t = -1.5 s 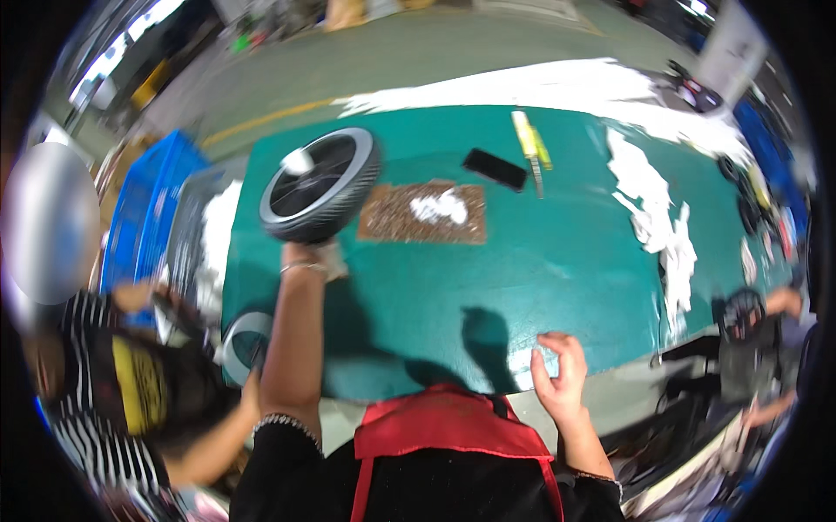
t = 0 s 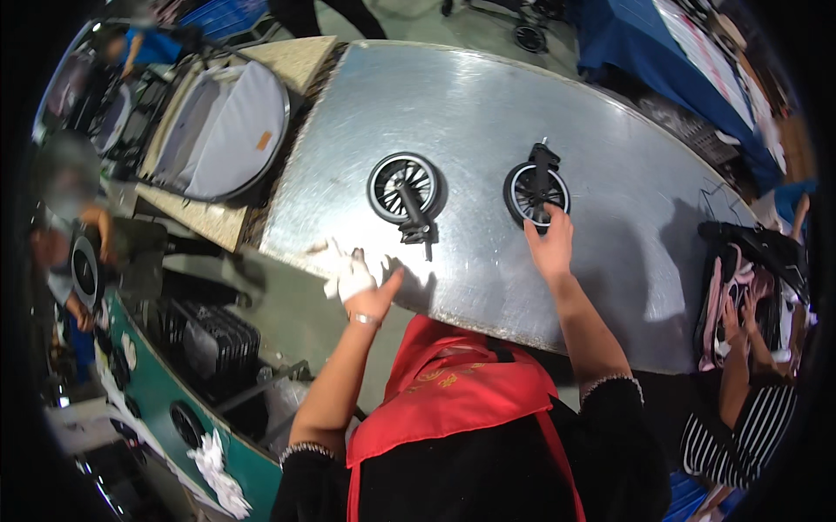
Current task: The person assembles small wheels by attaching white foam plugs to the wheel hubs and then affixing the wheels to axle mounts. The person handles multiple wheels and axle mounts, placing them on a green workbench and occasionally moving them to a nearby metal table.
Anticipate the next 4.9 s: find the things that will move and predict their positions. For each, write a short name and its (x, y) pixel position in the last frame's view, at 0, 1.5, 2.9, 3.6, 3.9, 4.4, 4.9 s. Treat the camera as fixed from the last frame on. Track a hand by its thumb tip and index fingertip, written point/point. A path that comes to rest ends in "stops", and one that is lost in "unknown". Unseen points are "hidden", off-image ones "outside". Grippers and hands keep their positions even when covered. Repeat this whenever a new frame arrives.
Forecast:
small caster wheel with fork: (404, 191) (352, 384) outside outside outside outside outside
small caster wheel with fork: (537, 194) (502, 339) outside outside outside outside (351, 519)
left hand: (402, 275)/(362, 254) (318, 421)/(348, 370) outside outside outside outside outside
right hand: (527, 224)/(546, 207) (463, 292)/(439, 333) outside outside outside outside outside

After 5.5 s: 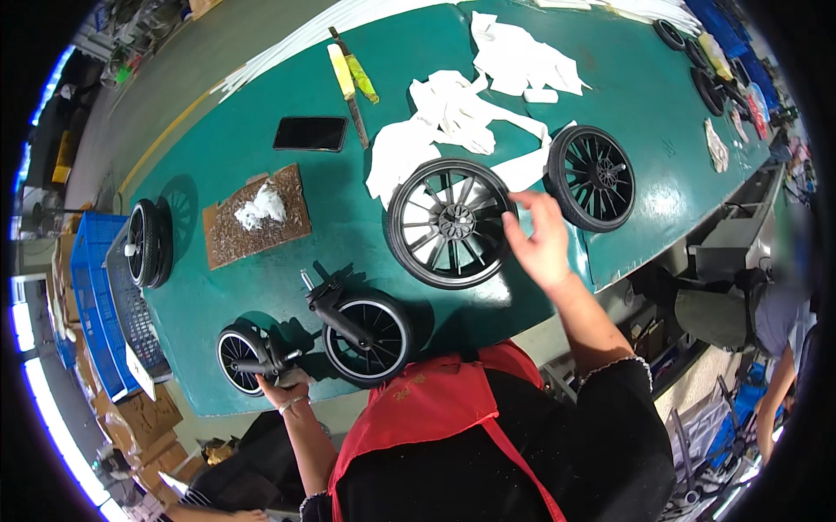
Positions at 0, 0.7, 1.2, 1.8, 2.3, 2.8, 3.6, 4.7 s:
small caster wheel with fork: (248, 358) (288, 370) stops
large black spoked wheel: (452, 222) (452, 222) (451, 226) (406, 268) (194, 259) (219, 220) (206, 318) (224, 324)
large black spoked wheel: (590, 177) (590, 177) (587, 185) (581, 195) (304, 148) (296, 161) (415, 234) (497, 264)
left hand: (254, 372)/(271, 355) (323, 378)/(331, 375) (406, 249)/(375, 223) (354, 296)/(356, 276) (235, 291)/(205, 287) (243, 262)/(222, 247) (185, 353)/(187, 341) (306, 401)/(299, 390)
right hand: (508, 221)/(514, 201) (593, 125)/(603, 114) (620, 170)/(624, 173) (624, 212)/(619, 195) (323, 210)/(325, 187) (297, 222)/(300, 203) (439, 268)/(448, 247) (545, 111)/(546, 90)

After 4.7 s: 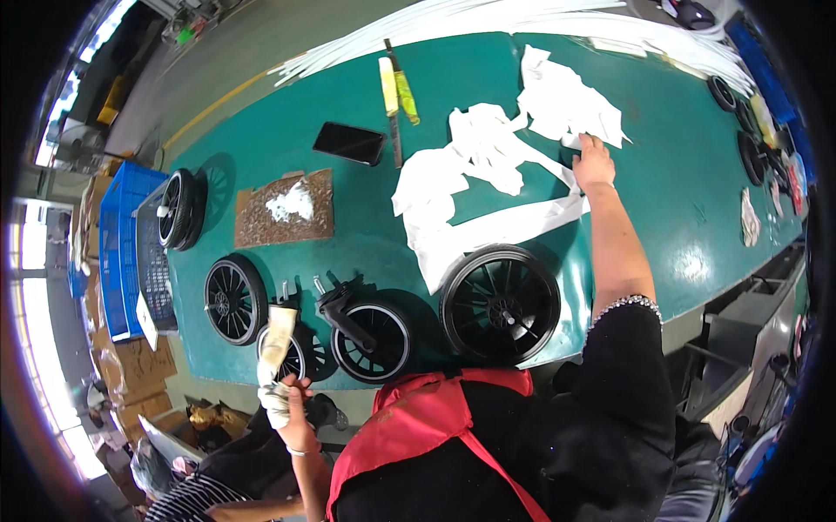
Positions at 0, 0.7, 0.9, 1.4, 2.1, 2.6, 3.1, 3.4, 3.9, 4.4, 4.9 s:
white foam plug: (575, 141) (533, 319) (519, 326) (493, 327) (505, 319) stops
handful of white foam plugs: hidden hidden hidden hidden hidden hidden (201, 285) (208, 280) (204, 279) (166, 290) (131, 282)
left hand: (293, 387)/(290, 377) (327, 416)/(321, 398) (326, 421)/(318, 403) (334, 451)/(328, 437) (262, 443)/(249, 432) (189, 367)/(172, 353) (198, 282)/(202, 295) (199, 272)/(214, 292) (194, 268)/(208, 279) (158, 280)/(161, 279) (121, 279)/(126, 272)
right hand: (580, 158)/(585, 137) (545, 323)/(539, 300) (529, 329)/(524, 313) (483, 314)/(485, 278) (283, 415)/(277, 403) (181, 329)/(183, 311) (198, 284)/(218, 266) (202, 268)/(230, 270) (196, 267)/(219, 268) (155, 278)/(172, 270) (121, 276)/(136, 261)

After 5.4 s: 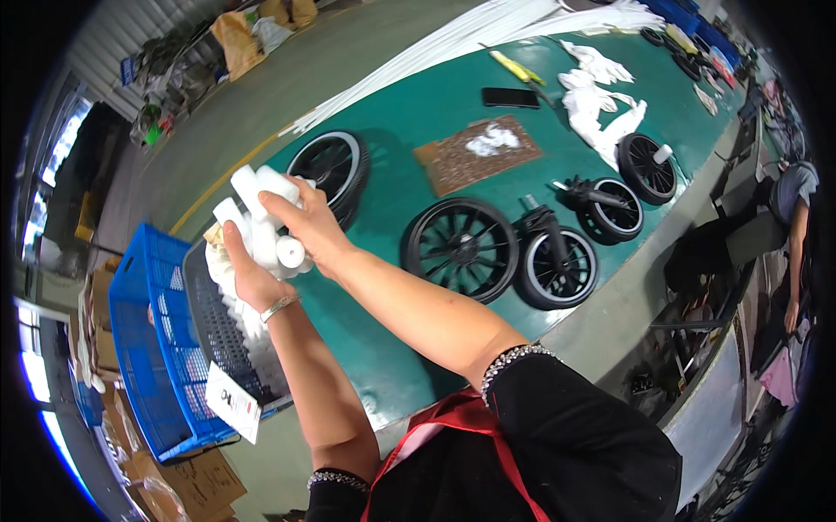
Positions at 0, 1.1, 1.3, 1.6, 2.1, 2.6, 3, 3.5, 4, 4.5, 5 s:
small caster wheel with fork: (558, 265) (558, 265) (558, 265) (558, 265) (558, 265) (554, 266) (552, 268) (557, 263) (565, 276) stops
handful of white foam plugs: (268, 219) (589, 109) (590, 119) (591, 98) stops
white foam plug: hidden hidden hidden (626, 91) (629, 127) (464, 235) (452, 251) stops
white foam plug: hidden hidden hidden (520, 133) (520, 133) (520, 133) (520, 133) (520, 133) (520, 139) (524, 215) (519, 231)
left hand: (228, 225)/(236, 213) (592, 101)/(565, 114) (592, 100)/(569, 99) (587, 100)/(577, 95) (557, 313)/(552, 309) (566, 284)/(527, 297) (560, 284)/(518, 306) (570, 263)/(533, 257) (560, 260)/(515, 261) (570, 253)/(527, 268) (574, 254)/(530, 261)
right hand: (266, 193)/(279, 180) (592, 98)/(590, 103) (589, 97)/(586, 103) (623, 100)/(617, 90) (623, 128)/(608, 122) (461, 225)/(446, 231) (450, 244)/(443, 246) (559, 118)/(553, 110) (530, 147)/(518, 134) (533, 205)/(521, 218) (532, 229)/(519, 240)

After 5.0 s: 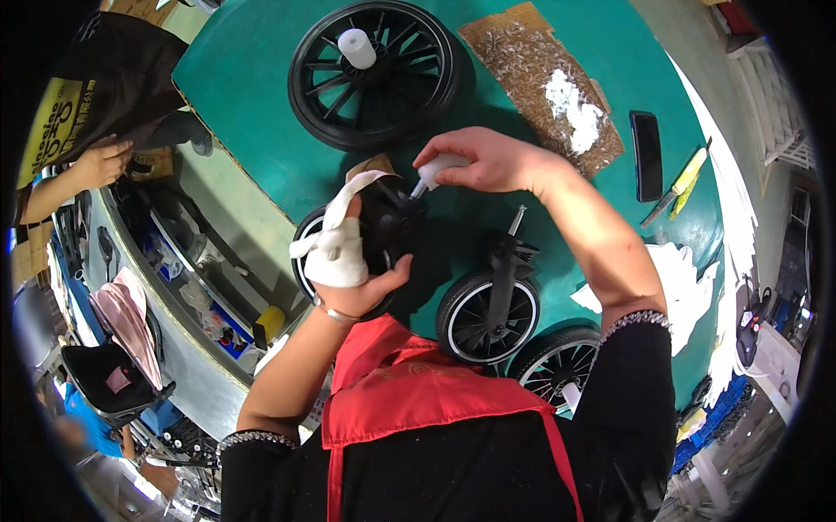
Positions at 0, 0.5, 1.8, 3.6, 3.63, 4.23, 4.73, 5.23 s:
small caster wheel with fork: (355, 251) (375, 249) (354, 248) (219, 99) (219, 93) (217, 31) stops
small caster wheel with fork: (490, 315) (490, 315) (462, 300) (339, 240) (335, 238) (226, 126) (206, 141) (206, 141)
large black spoked wheel: (374, 77) (374, 77) (374, 77) (374, 77) (374, 77) (374, 77) (385, 65) (448, 207)
large black spoked wheel: (555, 371) (555, 371) (555, 371) (555, 371) (555, 371) (555, 371) (554, 362) (580, 393)
white foam plug: (572, 394) (572, 394) (572, 394) (572, 394) (572, 394) (572, 394) (567, 389) (554, 355)
white foam plug: (357, 48) (357, 48) (357, 48) (357, 48) (357, 48) (357, 48) (375, 41) (494, 214)
white foam plug: (443, 168) (438, 193) (443, 203) (145, 44) (147, 41) hidden hidden hidden
white foam plug: hidden hidden (586, 260) (472, 198) (472, 200) (333, 169) (320, 175) (320, 175)
left hand: (406, 256)/(373, 178) (417, 248)/(391, 175) (491, 287)/(491, 227) (224, 65)/(207, 55) (223, 66)/(203, 58) (227, 93)/(212, 75) (338, 46)/(318, 11) (398, 198)/(397, 155)
right hand: (444, 185)/(426, 169) (433, 207)/(420, 177) (600, 287)/(611, 264) (378, 254)/(399, 238) (369, 251)/(386, 237) (377, 222)/(367, 213) (524, 373)/(515, 376) (528, 410)/(547, 411)

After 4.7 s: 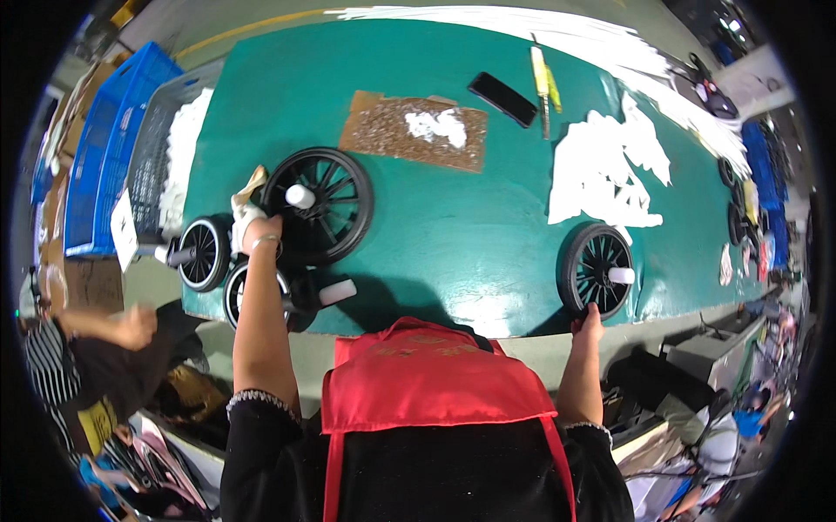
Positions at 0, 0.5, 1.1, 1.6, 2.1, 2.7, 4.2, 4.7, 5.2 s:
large black spoked wheel: (316, 206) (421, 248) (436, 249) (327, 192) (253, 145) (253, 145) hidden hidden hidden
large black spoked wheel: (596, 271) (597, 258) (454, 272) (319, 170) (250, 130) (250, 130) hidden hidden hidden
white foam plug: (620, 275) (551, 255) hidden hidden hidden hidden hidden hidden hidden
white foam plug: (299, 197) (434, 221) (463, 218) (302, 139) (225, 126) hidden hidden hidden hidden
left hand: (278, 218)/(246, 206) (390, 267)/(370, 248) (417, 275)/(416, 268) (286, 203)/(301, 198) (427, 294)/(439, 282) (535, 419)/(543, 425) (548, 460)/(549, 461) (555, 462)/(555, 461) (566, 488)/(565, 487)
right hand: (590, 301)/(586, 310) (590, 306)/(604, 294) (442, 339)/(459, 320) (498, 292)/(506, 271) (463, 334)/(463, 325) (546, 421)/(546, 399) (564, 483)/(568, 471) (566, 484)/(568, 486) (538, 513)/(544, 514)

